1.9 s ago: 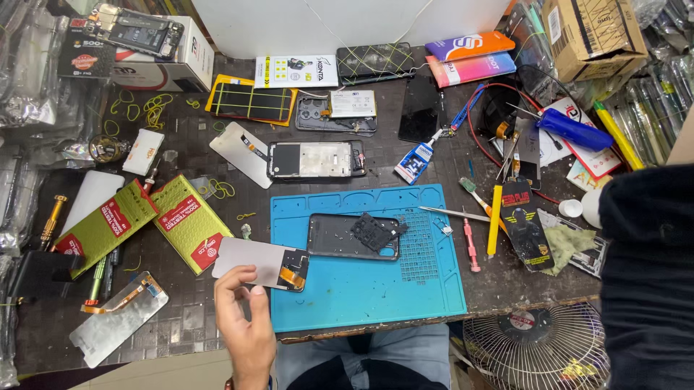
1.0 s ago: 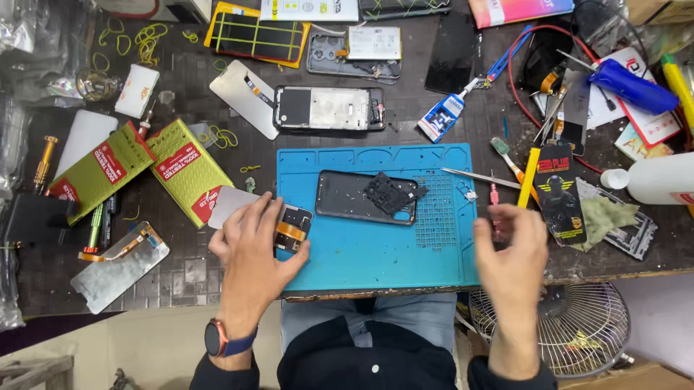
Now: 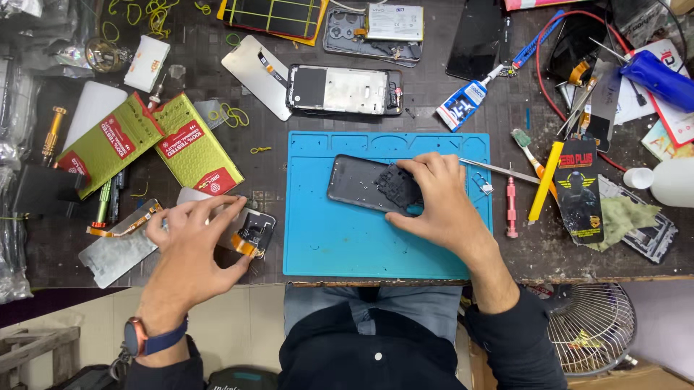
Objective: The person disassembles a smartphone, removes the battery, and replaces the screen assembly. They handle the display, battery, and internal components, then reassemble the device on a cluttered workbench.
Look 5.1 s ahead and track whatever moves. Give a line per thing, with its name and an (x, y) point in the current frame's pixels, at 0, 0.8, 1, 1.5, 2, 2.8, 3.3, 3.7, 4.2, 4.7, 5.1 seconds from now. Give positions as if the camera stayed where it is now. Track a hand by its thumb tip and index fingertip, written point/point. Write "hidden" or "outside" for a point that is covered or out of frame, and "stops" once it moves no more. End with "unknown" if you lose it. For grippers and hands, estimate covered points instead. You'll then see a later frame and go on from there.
old silver-backed display panel with short orange flex: (226, 222) (206, 208) stops
black phone back cover with plastic bracket: (377, 185) (492, 61) (512, 36) (491, 36) (498, 45) stops
silver and black phone mid-frame: (339, 90) (339, 90) (339, 90) (339, 90) (339, 90) (339, 90) (339, 90) (339, 90) (338, 84) (351, 72) (387, 174)
blue and white glue tube: (463, 104) (463, 104) (460, 105) (475, 97) (476, 105) stops
left hand: (248, 264)/(243, 206) (228, 246)/(219, 199) (219, 245)/(207, 208) (224, 238)/(212, 208) (219, 235)/(204, 205) (220, 238)/(206, 212) (226, 236)/(205, 213) (223, 233)/(203, 215) (228, 232)/(204, 213) (215, 233)/(181, 218) (330, 237)/(318, 203)
right hand: (391, 219)/(400, 166) (494, 104)/(533, 70) (517, 76)/(553, 44) (488, 68)/(528, 40) (489, 161)/(500, 153) (515, 120)/(518, 123) (534, 39)/(538, 36) (441, 91)/(451, 62) (352, 113)/(359, 54) (367, 116)/(388, 48) (387, 220)/(435, 167)

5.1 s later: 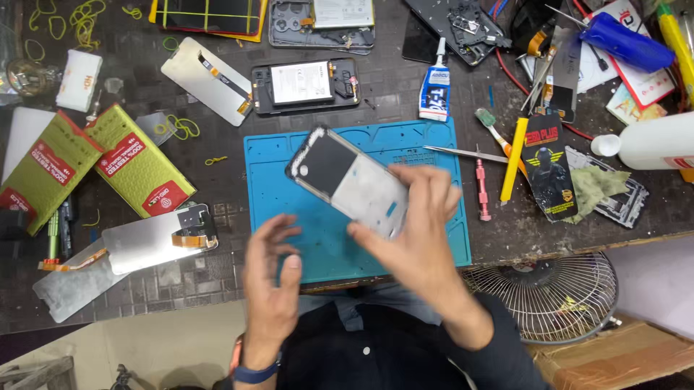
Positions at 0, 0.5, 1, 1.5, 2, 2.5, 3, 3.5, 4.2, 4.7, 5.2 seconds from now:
silver and black phone mid-frame: (349, 182) (364, 231) (361, 233) (358, 230) (359, 224) (359, 221) (351, 204) stops
white Konta screen sleeve: hidden outside outside outside outside outside (309, 201) (282, 191) (204, 184) (253, 182) (253, 182)
new display with long flex cable and yellow tab: hidden hidden hidden hidden hidden hidden hidden hidden (407, 215) (455, 224) (473, 233)
left hand: (297, 257)/(281, 222) (345, 235)/(351, 230) (344, 233)/(338, 213) (340, 232)/(324, 203) (340, 232)/(323, 199) (334, 229)/(322, 206) (277, 221)/(298, 151) (256, 207)/(261, 119) (151, 193)/(134, 160) (383, 250)/(323, 213) (399, 236)/(403, 217)
right hand: (353, 232)/(396, 172) (361, 269)/(407, 213) (294, 12)/outside (291, 4)/outside outside outside (341, 211)/(321, 194) (358, 241)/(339, 228) (460, 220)/(447, 206) (489, 229)/(494, 238) (525, 260)/(527, 244)

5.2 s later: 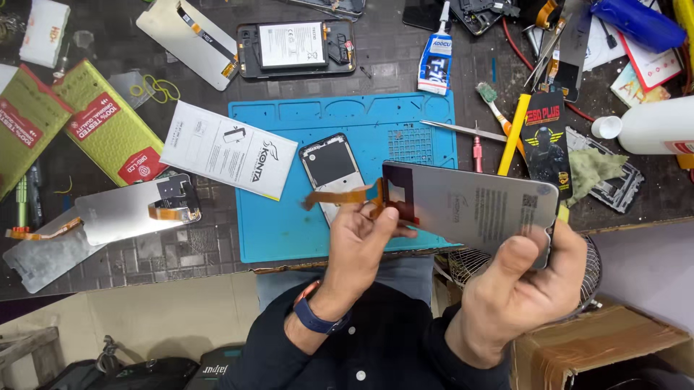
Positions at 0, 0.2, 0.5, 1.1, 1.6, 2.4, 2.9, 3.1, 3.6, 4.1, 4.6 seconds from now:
new display with long flex cable and yellow tab: (468, 211) (454, 202) (385, 233) (366, 270) (370, 271) (378, 265) (378, 267) (374, 268) (356, 267) (351, 266) (366, 258)
left hand: (390, 213)/(394, 191) (359, 197)/(372, 192) (325, 188)/(342, 172) (371, 230)/(374, 213) (382, 243)/(385, 225) (381, 238)/(393, 221) (378, 240)/(389, 217) (363, 234)/(379, 201) (329, 216)/(331, 169) (299, 197)/(322, 163) (353, 213)/(382, 191)
right hand: (524, 245)/(526, 226) (506, 229)/(513, 212) (407, 264)/(418, 245) (388, 241)/(396, 227) (389, 231)/(390, 209) (386, 227)/(393, 214) (387, 228)/(394, 222) (385, 231)/(392, 228) (466, 158)/(468, 150) (398, 260)/(406, 228) (384, 279)/(382, 259)

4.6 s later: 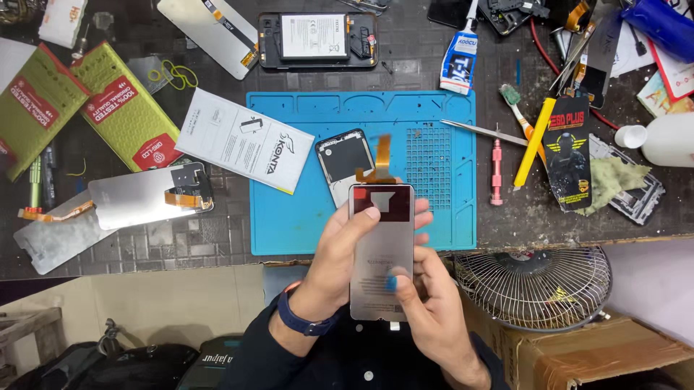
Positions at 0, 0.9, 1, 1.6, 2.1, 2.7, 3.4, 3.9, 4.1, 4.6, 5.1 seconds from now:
new display with long flex cable and yellow tab: (382, 252) (385, 253) (386, 254) (386, 257) (389, 259) (393, 267) (390, 269) (383, 266) (381, 266) (382, 263) (376, 256)
left hand: (374, 206)/(403, 185) (364, 203)/(411, 195) (366, 204)/(414, 199) (382, 218)/(419, 209) (387, 235)/(415, 213) (385, 255)/(424, 234) (381, 254)/(421, 233) (370, 253)/(403, 220) (359, 259)/(404, 220) (363, 234)/(405, 218) (343, 216)/(392, 196)
right hand: (398, 274)/(396, 254) (532, 212)/(535, 195) (464, 220)/(474, 194) (406, 206)/(416, 192) (400, 227)/(415, 215) (386, 263)/(403, 251) (386, 255)/(401, 249) (379, 260)/(388, 240) (381, 261)/(387, 239) (377, 284)/(386, 249) (366, 317)/(378, 280)

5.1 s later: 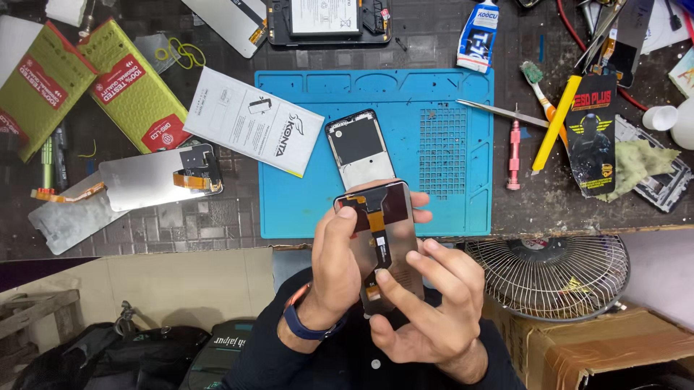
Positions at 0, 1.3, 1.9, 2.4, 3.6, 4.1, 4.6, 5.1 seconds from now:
silver and black phone mid-frame: (361, 155) (361, 155) (361, 155) (361, 155) (361, 155) (361, 155) (361, 155) (362, 177)
new display with long flex cable and yellow tab: (382, 247) (473, 263) (466, 276) (497, 293) (542, 267) (551, 250) (524, 240) (462, 214)
left hand: (348, 206)/(399, 186) (396, 242)/(397, 204) (396, 237)/(406, 221) (399, 252)/(409, 240) (353, 164)/(343, 160) (193, 177)/(180, 171) (322, 187)/(342, 106) (326, 183)/(367, 120)
right hand: (371, 308)/(383, 272) (463, 322)/(518, 240) (455, 335)/(498, 251) (479, 345)/(534, 257) (515, 318)/(545, 204) (537, 310)/(547, 194) (501, 294)/(508, 192) (429, 261)/(479, 188)

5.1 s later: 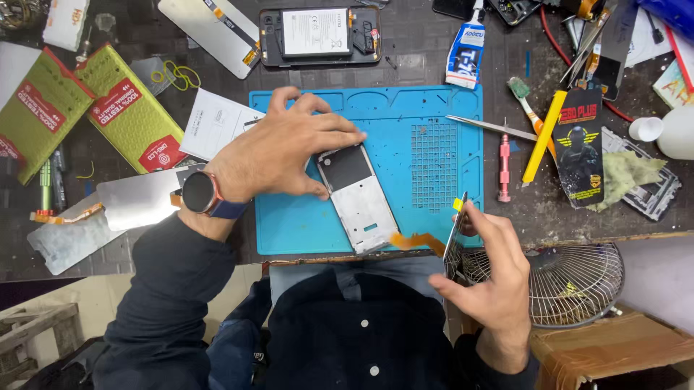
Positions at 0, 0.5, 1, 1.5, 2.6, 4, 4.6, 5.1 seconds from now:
silver and black phone mid-frame: (356, 196) (359, 195) (357, 203) (372, 217) (391, 251) (395, 252) (392, 212) (350, 197)
new display with long flex cable and yellow tab: (455, 227) (443, 230) (438, 223) (456, 247) (438, 253) (454, 259) (433, 225) (398, 203)
left hand: (321, 198)/(361, 136) (330, 217)/(344, 146) (343, 243)/(356, 162) (368, 265)/(377, 172) (391, 306)/(392, 211) (400, 297)/(407, 212) (385, 252)/(385, 162) (337, 225)/(322, 160)
right hand: (424, 274)/(471, 202) (419, 260)/(466, 199) (412, 255)/(458, 192) (418, 269)/(464, 194) (415, 280)/(451, 204) (414, 278)/(461, 210) (406, 255)/(439, 187) (389, 235)/(407, 177)

